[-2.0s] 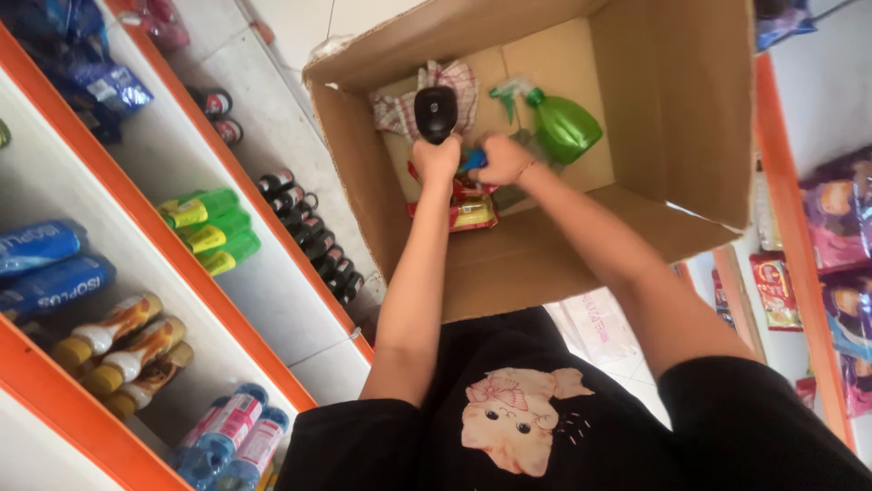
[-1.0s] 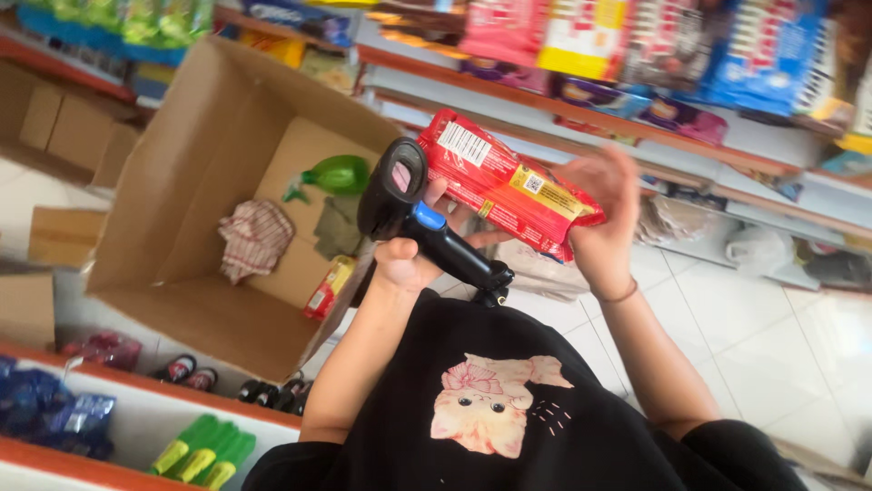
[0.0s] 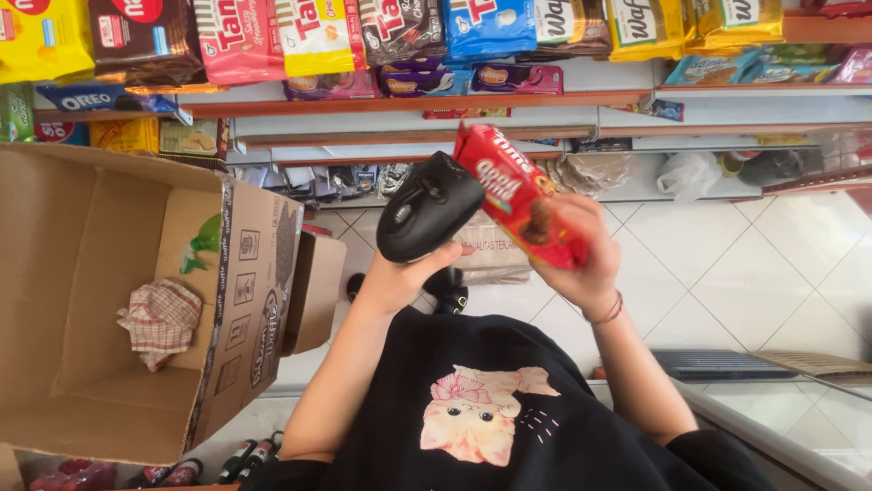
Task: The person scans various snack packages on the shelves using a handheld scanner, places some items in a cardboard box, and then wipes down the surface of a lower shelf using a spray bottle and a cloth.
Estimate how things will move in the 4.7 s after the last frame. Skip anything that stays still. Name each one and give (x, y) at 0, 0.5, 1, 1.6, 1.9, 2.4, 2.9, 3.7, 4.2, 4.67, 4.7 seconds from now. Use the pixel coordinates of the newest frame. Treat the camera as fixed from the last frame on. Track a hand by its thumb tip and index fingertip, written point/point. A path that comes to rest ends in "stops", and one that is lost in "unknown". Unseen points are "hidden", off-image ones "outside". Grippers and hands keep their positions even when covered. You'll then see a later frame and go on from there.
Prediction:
black handheld barcode scanner: (428, 211) (445, 202) (471, 180) (665, 97) outside outside outside outside (417, 212) (244, 360) (240, 367)
red and rainbow Good Time cookie pack: (518, 195) (528, 190) (572, 165) (839, 15) outside outside outside outside hidden hidden hidden
left hand: (457, 247)/(450, 202) (481, 237)/(476, 189) (506, 219)/(474, 118) (670, 148)/(697, 93) outside outside outside outside (457, 234)/(430, 213) (282, 367)/(256, 362) (278, 374)/(253, 369)
right hand: (533, 241)/(569, 201) (560, 241)/(597, 210) (587, 224)/(624, 169) (826, 92)/outside outside outside outside outside (534, 166)/(536, 145) (321, 275)/(309, 269) (313, 280)/(301, 274)

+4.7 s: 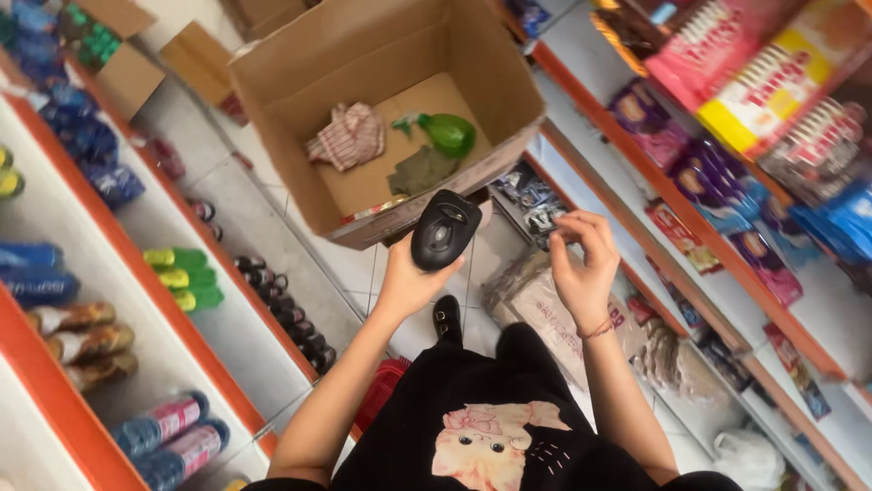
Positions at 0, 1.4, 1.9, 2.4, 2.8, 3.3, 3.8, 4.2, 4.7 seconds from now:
black handheld barcode scanner: (444, 229) (370, 205) (370, 208) (363, 175) (347, 109) (358, 77) (427, 90) (440, 89) (518, 138)
red and yellow Good Time cookie pack: (368, 211) (368, 211) (381, 199) (371, 179) (372, 73) outside (487, 23) (521, 34) (604, 131)
left hand: (460, 260)/(447, 239) (384, 220)/(375, 222) (383, 213)/(384, 220) (375, 182)/(371, 185) (365, 126)/(368, 114) (377, 112)/(379, 59) (436, 115)/(434, 85) (459, 124)/(470, 94) (526, 176)/(550, 136)
right hand: (555, 234)/(558, 223) (425, 186)/(429, 179) (411, 226)/(393, 201) (396, 205)/(394, 182) (410, 120)/(406, 85) (464, 82)/(514, 19) (520, 115)/(568, 79) (527, 158)/(558, 135) (572, 234)/(606, 220)

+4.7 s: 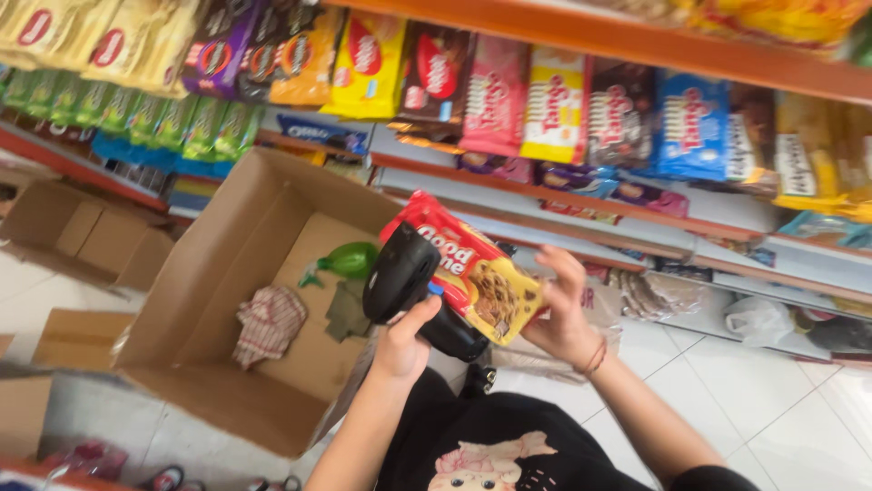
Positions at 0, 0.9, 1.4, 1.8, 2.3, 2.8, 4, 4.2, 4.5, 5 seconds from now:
black handheld barcode scanner: (409, 282) (548, 249) (499, 79) outside outside outside outside outside outside (303, 245)
red and yellow Good Time cookie pack: (466, 269) (594, 209) (580, 48) outside outside outside outside outside outside hidden
left hand: (436, 308)/(431, 262) (561, 286)/(531, 204) (524, 137)/(507, 66) outside outside outside outside outside outside (338, 274)/(323, 264)
right hand: (503, 316)/(518, 306) (649, 233)/(639, 210) (644, 91)/(650, 61) outside outside outside outside outside outside (429, 193)/(424, 175)

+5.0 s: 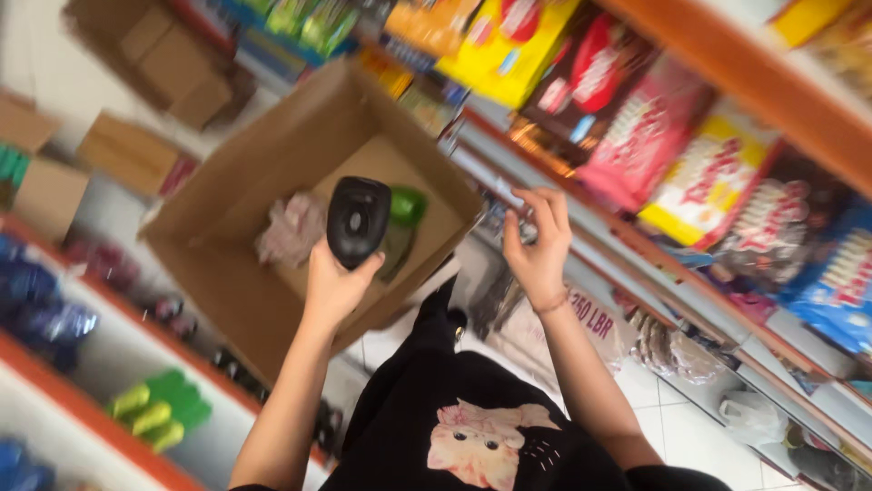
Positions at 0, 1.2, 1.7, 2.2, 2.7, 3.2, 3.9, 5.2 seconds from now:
black handheld barcode scanner: (357, 221) (364, 258) (361, 264) (361, 264) (363, 264) (347, 253) (350, 221) (351, 247)
red and white checkered cloth: (292, 229) (292, 229) (288, 200) (300, 202) (323, 200) (345, 229) (360, 199) (380, 254)
olive green cloth: (394, 250) (394, 250) (394, 250) (383, 249) (382, 248) (365, 218) (368, 248) (432, 298)
left hand: (381, 253)/(369, 235) (364, 267)/(365, 248) (340, 231)/(335, 211) (334, 234)/(322, 216) (344, 228)/(336, 207) (348, 242)/(352, 237) (372, 231)/(378, 206) (371, 244)/(344, 233)
right hand: (513, 213)/(519, 193) (450, 275)/(460, 245) (402, 271)/(424, 269) (397, 249)/(428, 242) (362, 271)/(404, 252) (367, 259)/(375, 223) (380, 224)/(391, 212) (451, 301)/(461, 274)

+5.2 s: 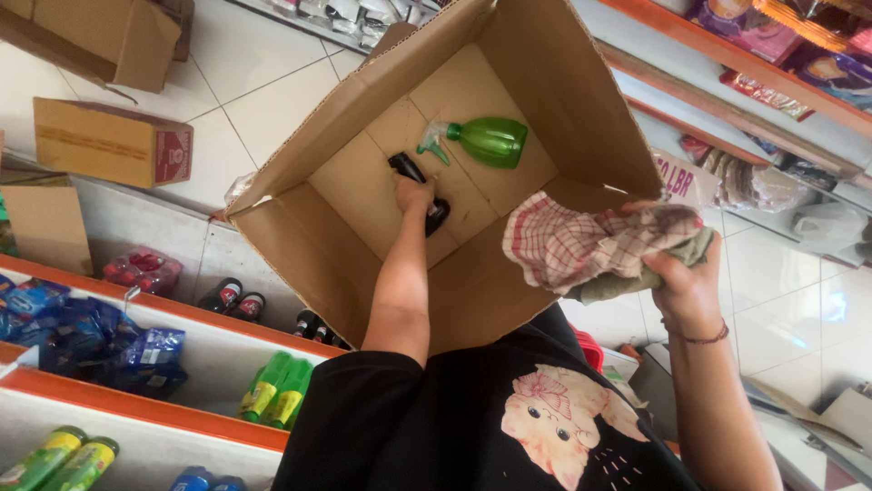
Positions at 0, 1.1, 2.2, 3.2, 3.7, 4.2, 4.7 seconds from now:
black handheld barcode scanner: (420, 191) (377, 106) (377, 106) (377, 106) (377, 106) (362, 220) (642, 251)
red and white checkered cloth: (586, 243) (652, 244) (544, 265) (458, 306) (457, 279) (556, 342) (718, 388)
olive green cloth: (647, 270) (740, 213) (585, 243) (505, 291) (497, 256) (586, 325) (726, 376)
large open cardboard box: (447, 177) (471, 242) (394, 145) (366, 148) (350, 129) (405, 166) (600, 224)
left hand: (434, 177)/(397, 173) (394, 345)/(332, 348) (218, 254)/(201, 234) (122, 195)/(105, 166) (115, 190)/(103, 186) (176, 286)/(176, 270) (549, 277)/(535, 282)
right hand: (650, 258)/(644, 218) (730, 182)/(704, 170) (532, 214)/(554, 218) (467, 252)/(480, 257) (456, 216)/(478, 219) (568, 287)/(571, 292) (745, 342)/(740, 349)

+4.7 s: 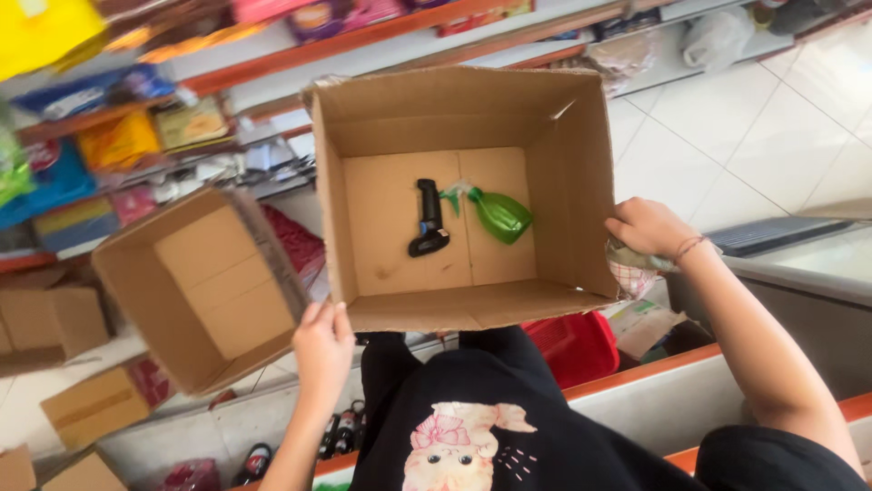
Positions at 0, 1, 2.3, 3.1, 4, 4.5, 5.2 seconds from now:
black handheld barcode scanner: (429, 222) (523, 130) hidden hidden hidden hidden hidden
red and white checkered cloth: (631, 277) (654, 170) (312, 322) (302, 285) (341, 294) (368, 265) (395, 285)
olive green cloth: (640, 258) (704, 152) (330, 312) (317, 278) (352, 280) (370, 248) (393, 269)
large open cardboard box: (461, 205) (535, 130) (451, 150) stops
smaller empty cardboard box: (204, 289) (204, 289) (213, 285) (186, 319) (199, 362) (252, 410) (274, 408)
red Bintang plastic crate: (293, 243) (293, 243) hidden (269, 240) (286, 253) (310, 265) (380, 310)
left hand: (339, 306)/(338, 317) (473, 199)/(469, 193) (256, 343)/(275, 351) (255, 386)/(259, 386) (281, 407)/(288, 404) (323, 418)/(324, 412) (297, 426)/(298, 415)
right hand: (609, 222)/(620, 228) (639, 137)/(649, 142) (294, 291)/(303, 285) (291, 260)/(295, 242) (324, 273)/(309, 252) (345, 257)/(322, 249) (370, 285)/(347, 285)

